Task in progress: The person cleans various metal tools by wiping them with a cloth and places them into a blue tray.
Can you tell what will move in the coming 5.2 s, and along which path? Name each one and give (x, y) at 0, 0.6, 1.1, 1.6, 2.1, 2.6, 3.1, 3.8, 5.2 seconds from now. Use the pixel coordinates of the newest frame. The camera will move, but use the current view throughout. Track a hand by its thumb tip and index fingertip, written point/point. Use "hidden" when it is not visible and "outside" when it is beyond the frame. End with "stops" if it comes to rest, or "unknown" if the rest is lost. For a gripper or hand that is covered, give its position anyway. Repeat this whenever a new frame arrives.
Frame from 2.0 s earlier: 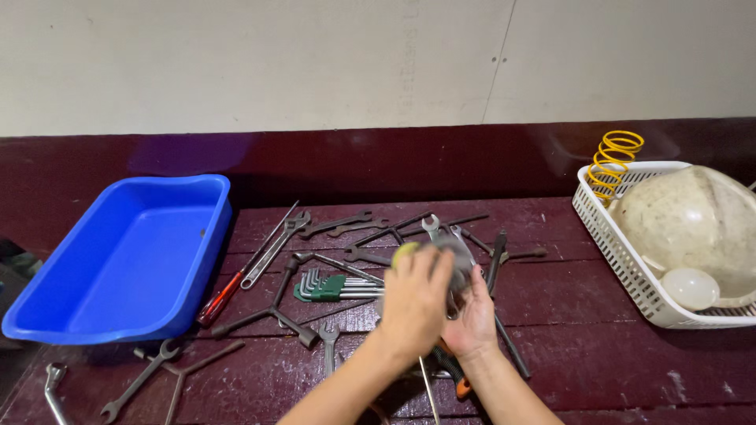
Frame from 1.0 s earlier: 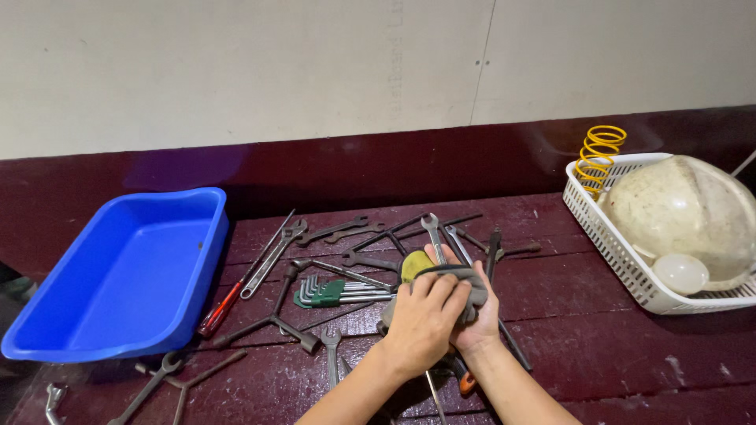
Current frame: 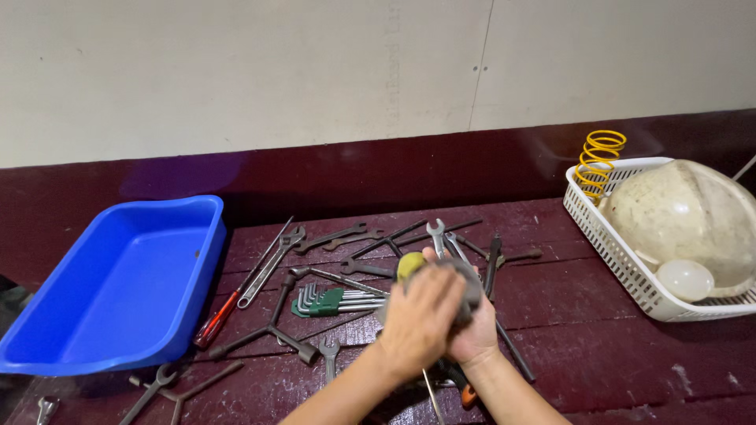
grey and yellow cloth: (443, 283) (406, 249) (416, 260) (433, 295) (433, 301) (435, 312) (435, 311) (333, 331) (282, 343)
silver combination wrench: (443, 260) (442, 286) (439, 276) (443, 270) (440, 274) (442, 277) (441, 274) (334, 288) (181, 280)
left hand: (446, 307)/(460, 275) (439, 279)/(444, 242) (439, 298)/(448, 259) (453, 330)/(472, 296) (449, 339)/(471, 302) (455, 348)/(471, 310) (447, 350)/(465, 311) (321, 301)/(323, 288) (248, 301)/(258, 287)
right hand: (476, 272)/(444, 254) (481, 267)/(445, 257) (475, 270)/(438, 261) (480, 273)/(445, 260) (480, 276)/(440, 265) (478, 275)/(439, 264) (473, 271)/(441, 262) (341, 283)/(329, 275) (200, 280)/(187, 272)

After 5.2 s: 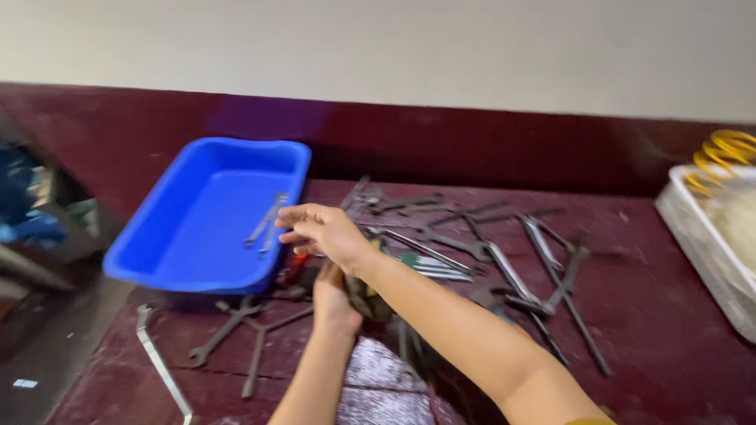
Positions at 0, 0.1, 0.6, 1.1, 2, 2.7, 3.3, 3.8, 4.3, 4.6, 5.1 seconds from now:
grey and yellow cloth: (367, 297) (373, 293) (449, 257) (485, 263) (481, 266) (513, 239) (515, 239) (484, 232) (481, 262) (490, 276) (473, 246)
black bent metal lever: (567, 277) (567, 277) (567, 280) (591, 261) (587, 252) (534, 287) (535, 283) (520, 277) (528, 270) (517, 275) (491, 235)
left hand: (339, 253)/(347, 241) (347, 255)/(350, 243) (442, 232)/(441, 220) (482, 244)/(480, 233) (476, 246)/(476, 234) (514, 264)/(539, 238) (514, 255)/(533, 232) (476, 245)/(488, 212) (468, 230)/(473, 229) (492, 231)/(491, 242) (446, 224)/(448, 221)
right hand: (301, 226)/(287, 216) (334, 232)/(317, 219) (566, 266)/(565, 268) (534, 289)/(535, 287) (588, 252)/(576, 243) (541, 273)/(516, 260) (548, 274)/(520, 259) (534, 287)/(515, 263) (552, 284)/(530, 254) (532, 293)/(513, 268) (578, 247)/(554, 270)

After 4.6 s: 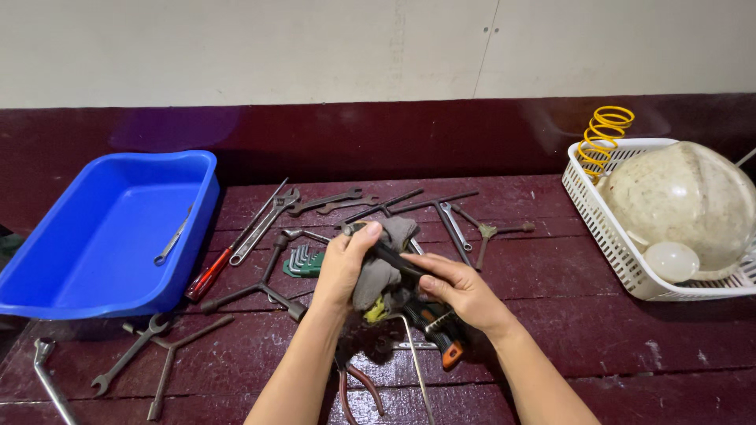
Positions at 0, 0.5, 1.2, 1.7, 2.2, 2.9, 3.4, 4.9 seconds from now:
grey and yellow cloth: (378, 269) (349, 242) (435, 267) (419, 250) (412, 246) (379, 259) (365, 254) (425, 256)
black bent metal lever: (404, 266) (363, 229) (448, 244) (435, 266) (433, 265) (410, 266) (401, 259) (421, 239)
left hand: (372, 225)/(380, 236) (315, 223)/(325, 219) (425, 293)/(440, 266) (416, 277)/(424, 243) (418, 261)/(417, 234) (379, 229)/(360, 226) (360, 223)/(341, 221) (429, 270)/(430, 242)
right hand: (420, 282)/(404, 259) (470, 231)/(453, 256) (451, 244)/(445, 224) (442, 253)/(427, 238) (442, 255)/(428, 241) (416, 275)/(401, 247) (409, 289)/(400, 252) (447, 248)/(420, 246)

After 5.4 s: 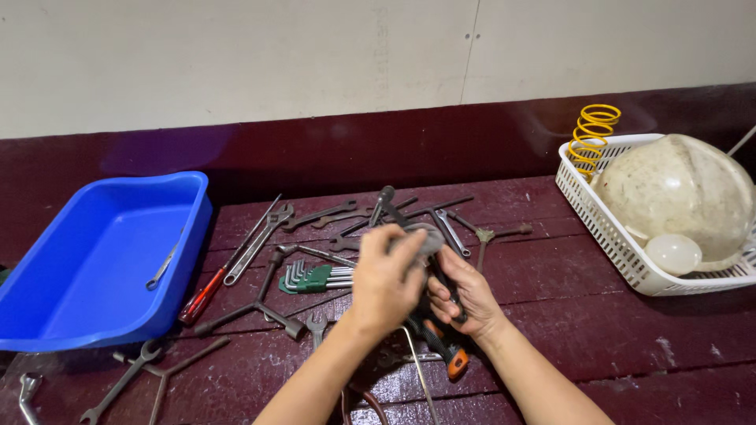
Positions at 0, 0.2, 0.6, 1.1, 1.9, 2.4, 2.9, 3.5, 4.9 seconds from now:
grey and yellow cloth: (416, 246) (367, 238) (387, 247) (363, 211) (427, 268) (452, 281) (457, 270) (442, 256) (468, 280)
black bent metal lever: (425, 250) (415, 254) (423, 254) (424, 235) (440, 253) (450, 251) (450, 244) (444, 249) (464, 255)
left hand: (413, 254)/(416, 231) (360, 212)/(352, 196) (381, 206)/(390, 210) (360, 196)/(351, 180) (450, 296)/(454, 263) (456, 304)/(468, 278) (451, 320)/(477, 280) (453, 286)/(460, 255) (468, 309)/(478, 281)
right hand: (444, 252)/(420, 235) (438, 257)/(409, 241) (435, 258)/(415, 246) (446, 255)/(420, 233) (447, 249)/(425, 245) (464, 241)/(426, 230) (465, 241)/(426, 242) (462, 249)/(435, 248) (473, 233)/(445, 221)

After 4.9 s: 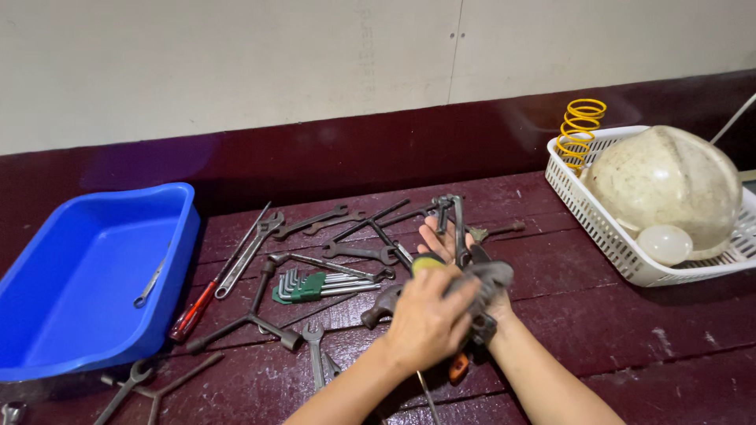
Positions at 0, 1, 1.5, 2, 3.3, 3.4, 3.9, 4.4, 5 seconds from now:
grey and yellow cloth: (467, 283) (446, 242) (461, 266) (431, 232) (397, 239) (397, 242) (441, 239) (424, 220) (411, 227)
black bent metal lever: (462, 257) (459, 277) (469, 274) (456, 281) (430, 263) (431, 260) (432, 237) (436, 240) (430, 245)
left hand: (468, 313)/(477, 284) (459, 273)/(459, 244) (470, 298)/(476, 270) (446, 231)/(423, 200) (377, 209)/(389, 208) (374, 206)/(387, 212) (451, 265)/(450, 234) (423, 244)/(421, 214) (418, 237)/(407, 208)
right hand: (469, 235)/(441, 224) (468, 243)/(432, 231) (475, 240)/(432, 224) (455, 252)/(433, 250) (434, 269)/(418, 256) (435, 262)/(417, 249) (476, 239)/(437, 258) (486, 235)/(436, 254) (475, 240)/(425, 244)

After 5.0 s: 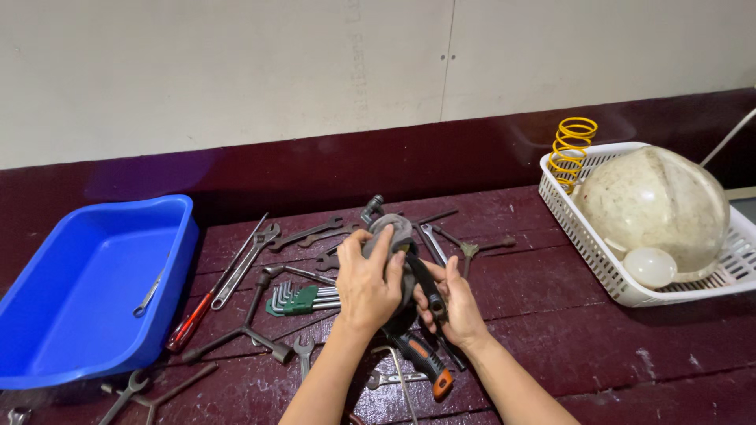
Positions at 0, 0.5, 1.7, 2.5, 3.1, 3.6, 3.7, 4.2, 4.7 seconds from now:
grey and yellow cloth: (393, 246) (410, 249) (405, 245) (411, 249) (405, 249) (417, 268) (423, 279) (423, 278) (420, 270)
left hand: (400, 256)/(389, 228) (421, 270)/(418, 242) (401, 261)/(405, 231) (399, 263)/(409, 238) (387, 270)/(408, 241) (392, 292)/(417, 263) (405, 303)/(428, 277) (402, 299)/(428, 271) (397, 295)/(423, 264)
right hand: (457, 259)/(410, 261) (467, 257)/(417, 264) (468, 261)/(421, 266) (468, 259)/(421, 276) (466, 263)/(418, 269) (462, 261)/(416, 275) (466, 261)/(423, 277) stops

